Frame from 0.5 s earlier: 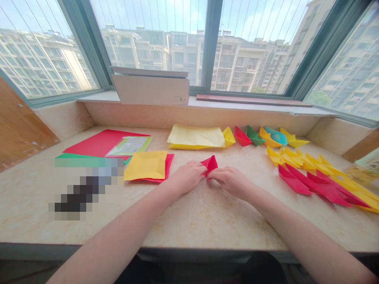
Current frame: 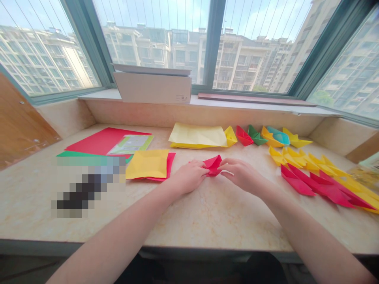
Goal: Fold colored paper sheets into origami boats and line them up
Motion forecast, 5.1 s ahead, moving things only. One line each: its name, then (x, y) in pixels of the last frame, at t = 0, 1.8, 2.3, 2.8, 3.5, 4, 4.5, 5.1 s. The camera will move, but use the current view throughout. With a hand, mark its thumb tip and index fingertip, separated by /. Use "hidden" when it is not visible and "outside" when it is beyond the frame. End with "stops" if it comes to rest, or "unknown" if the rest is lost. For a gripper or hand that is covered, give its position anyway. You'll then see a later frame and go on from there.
partly folded red origami paper: (212, 165) (211, 167) (213, 166) (214, 171) (217, 174) (213, 173) (215, 180) (216, 183)
right hand: (221, 174)/(213, 174) (215, 183)/(209, 181) (223, 163)/(217, 155) (228, 170)/(222, 169) (225, 167)/(223, 170) (225, 165)/(219, 166) (224, 166)/(219, 166) (221, 172)/(217, 173)

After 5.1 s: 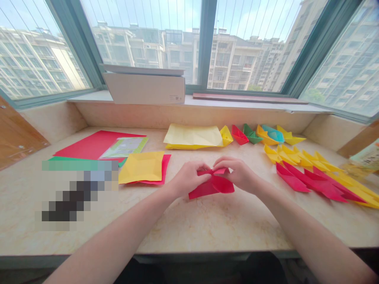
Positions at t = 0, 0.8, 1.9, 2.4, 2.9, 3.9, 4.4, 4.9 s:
partly folded red origami paper: (212, 184) (213, 186) (207, 181) (215, 178) (211, 179) (217, 177) (220, 182) (218, 182)
left hand: (210, 176)/(214, 175) (211, 179)/(215, 178) (211, 168)/(215, 166) (213, 165)/(219, 164) (211, 166)/(214, 162) (213, 160)/(217, 161) (218, 172)/(220, 177) (217, 169)/(221, 171)
right hand: (217, 173)/(213, 174) (217, 173)/(213, 169) (217, 169)/(207, 163) (220, 168)/(208, 160) (216, 171)/(207, 163) (218, 169)/(211, 162) (218, 170)/(212, 153) (222, 164)/(216, 150)

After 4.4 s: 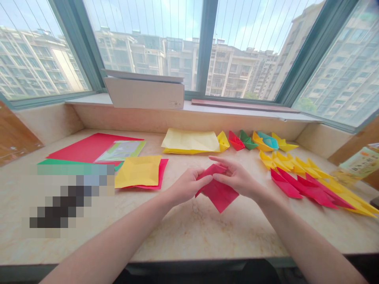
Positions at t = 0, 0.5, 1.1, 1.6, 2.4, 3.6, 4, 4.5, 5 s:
partly folded red origami paper: (217, 188) (215, 187) (217, 187) (218, 188) (218, 189) (206, 169) (204, 169) (205, 171) (210, 178)
left hand: (215, 178)/(217, 183) (214, 174)/(218, 177) (215, 176)/(219, 170) (215, 179)/(217, 177) (217, 180)/(219, 180) (203, 164)/(206, 162) (203, 165)/(204, 162) (201, 166)/(203, 165) (208, 176)/(210, 175)
right hand: (215, 176)/(209, 159) (218, 170)/(213, 156) (220, 164)/(215, 159) (217, 166)/(214, 161) (217, 165)/(215, 164) (218, 175)/(211, 163) (220, 174)/(211, 166) (222, 176)/(214, 172) (220, 168)/(217, 170)

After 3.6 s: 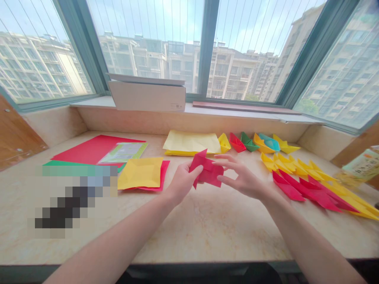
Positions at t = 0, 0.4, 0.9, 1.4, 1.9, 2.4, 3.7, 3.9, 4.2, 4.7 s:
partly folded red origami paper: (207, 170) (206, 170) (206, 172) (212, 180) (214, 181) (210, 176) (212, 180) (212, 180) (213, 183) (210, 188)
left hand: (205, 166)/(207, 164) (204, 166)/(206, 164) (203, 168)/(205, 166) (209, 178)/(212, 176) (214, 183)/(212, 180) (210, 172)/(208, 178) (210, 176)/(210, 179) (211, 176)/(210, 179) (213, 180)/(212, 181) (211, 187)/(211, 186)
right hand: (220, 177)/(212, 165) (221, 176)/(212, 168) (223, 177)/(216, 173) (222, 170)/(219, 171) (223, 165)/(220, 166) (219, 167)/(218, 154) (220, 172)/(211, 167) (222, 174)/(212, 170) (222, 175)/(214, 175) (222, 182)/(213, 182)

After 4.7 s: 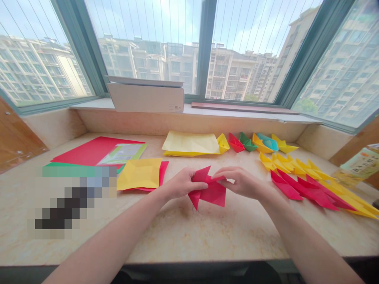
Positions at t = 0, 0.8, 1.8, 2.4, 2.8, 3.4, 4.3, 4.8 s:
partly folded red origami paper: (208, 189) (211, 182) (212, 188) (202, 171) (204, 173) (205, 173) (205, 166) (206, 165)
left hand: (209, 187)/(209, 186) (211, 175)/(211, 181) (212, 186)/(213, 190) (204, 166)/(204, 165) (206, 169)/(205, 168) (205, 170)/(204, 175) (204, 162)/(205, 161) (207, 168)/(208, 166)
right hand: (220, 182)/(211, 182) (214, 172)/(211, 173) (213, 174)/(212, 174) (213, 173)/(211, 159) (216, 172)/(209, 163) (215, 173)/(214, 170) (219, 166)/(219, 167) (212, 171)/(212, 165)

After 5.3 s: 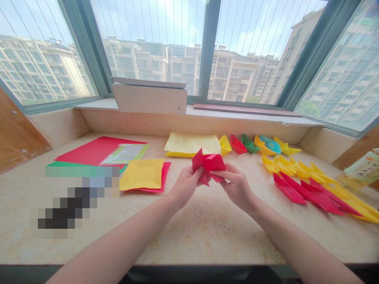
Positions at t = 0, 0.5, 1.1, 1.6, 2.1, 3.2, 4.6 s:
partly folded red origami paper: (208, 166) (208, 167) (204, 165) (210, 168) (205, 169) (216, 186) (210, 173)
left hand: (208, 167)/(209, 168) (208, 166)/(211, 166) (207, 166)/(209, 166) (209, 168)/(212, 165) (208, 169)/(210, 170) (216, 185)/(217, 189) (208, 168)/(206, 169)
right hand: (216, 176)/(209, 174) (218, 178)/(207, 175) (214, 175)/(207, 177) (217, 168)/(220, 157) (213, 171)/(216, 161) (215, 174)/(212, 168) (217, 169)/(213, 162)

